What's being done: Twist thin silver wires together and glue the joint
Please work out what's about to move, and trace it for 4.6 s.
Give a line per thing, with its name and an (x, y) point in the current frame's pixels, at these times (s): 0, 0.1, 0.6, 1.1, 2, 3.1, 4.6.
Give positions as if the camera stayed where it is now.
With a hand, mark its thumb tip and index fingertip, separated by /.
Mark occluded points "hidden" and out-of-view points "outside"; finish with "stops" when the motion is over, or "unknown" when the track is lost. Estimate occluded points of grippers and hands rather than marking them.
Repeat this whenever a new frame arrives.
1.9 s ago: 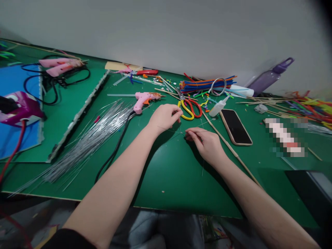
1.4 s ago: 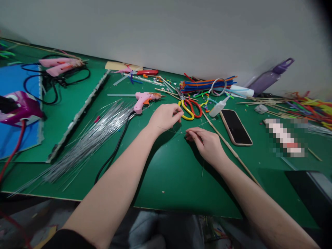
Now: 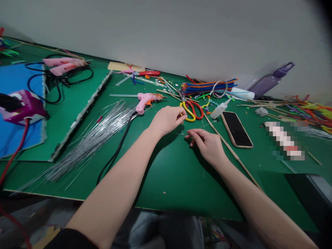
right hand: (191, 133)/(187, 134) (191, 133)/(187, 134) (192, 133)/(187, 134) (193, 132)/(188, 134) (192, 130)/(188, 134) (190, 139)/(186, 139) (203, 145)/(196, 132)

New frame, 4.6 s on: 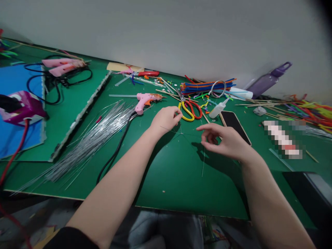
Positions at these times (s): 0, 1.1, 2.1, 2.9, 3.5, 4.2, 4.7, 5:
left hand: (182, 115)/(181, 118) (182, 114)/(182, 116) (181, 139)/(184, 137) (183, 138)/(182, 137) (181, 135)/(181, 135) (182, 134)/(181, 134) (180, 133)/(180, 135) (179, 133)/(179, 136)
right hand: (202, 144)/(194, 132) (197, 129)/(195, 131) (196, 131)/(194, 134) (195, 131)/(192, 135) (200, 134)/(196, 133) (190, 136)/(187, 136) stops

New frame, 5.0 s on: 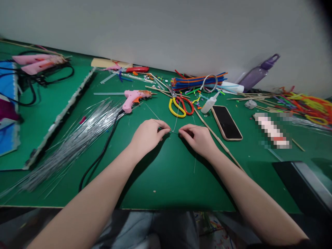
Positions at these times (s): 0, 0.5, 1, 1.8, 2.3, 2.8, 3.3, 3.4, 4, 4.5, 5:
left hand: (169, 130)/(170, 133) (170, 130)/(170, 133) (172, 132)/(171, 133) (172, 140)/(171, 137) (175, 133)/(174, 135) (171, 134)/(172, 135) stops
right hand: (181, 132)/(179, 133) (181, 131)/(179, 134) (181, 132)/(180, 134) (181, 131)/(180, 133) (181, 132)/(179, 134) (181, 132)/(179, 133) (181, 134)/(178, 134) (180, 136)/(178, 135) (191, 126)/(186, 120) (181, 138)/(179, 124) (182, 131)/(178, 125)

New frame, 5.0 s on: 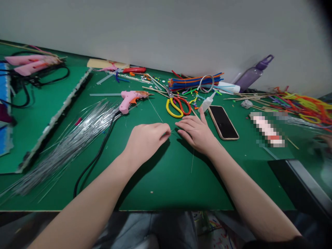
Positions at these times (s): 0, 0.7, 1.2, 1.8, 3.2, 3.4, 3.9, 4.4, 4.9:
left hand: (167, 133)/(167, 135) (163, 134)/(165, 135) (163, 134)/(165, 135) (164, 133)/(165, 134) (163, 133)/(162, 135) (163, 132)/(161, 134) (164, 132)/(160, 134) (164, 131)/(161, 134) (164, 131)/(165, 132)
right hand: (179, 132)/(175, 125) (178, 134)/(177, 134) (177, 134)/(176, 131) (184, 130)/(180, 120) (183, 130)/(181, 132) (183, 131)/(181, 133) (183, 130)/(181, 133) (183, 131)/(181, 133) (193, 124)/(185, 116)

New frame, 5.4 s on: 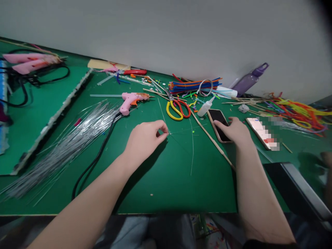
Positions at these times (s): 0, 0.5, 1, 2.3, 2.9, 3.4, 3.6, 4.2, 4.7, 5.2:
right hand: (216, 122)/(230, 119) (214, 126)/(222, 126) (229, 121)/(227, 125) unknown

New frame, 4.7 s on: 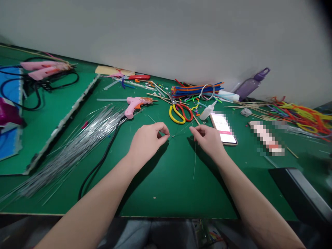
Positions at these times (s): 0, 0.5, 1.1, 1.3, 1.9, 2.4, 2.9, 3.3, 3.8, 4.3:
joined thin silver wires: (173, 136) (173, 135) (171, 136) (171, 135) (171, 126) (176, 122) (182, 130) (183, 133) (183, 133) (188, 130)
left hand: (167, 136)/(168, 137) (168, 135)/(168, 135) (167, 131)/(168, 130) (167, 129)/(168, 129) (166, 122)/(166, 120) (161, 114)/(155, 112) (167, 120)/(161, 117) (170, 122)/(164, 119) (170, 122)/(164, 119) (161, 115)/(159, 114)
right hand: (191, 129)/(192, 133) (184, 137)/(183, 135) (186, 136)/(183, 132) (186, 135)/(184, 133) (187, 135)/(185, 132) (194, 129)/(190, 127) (190, 134)/(188, 126) (189, 135)/(185, 133) (189, 136)/(185, 135) (196, 134)/(193, 132)

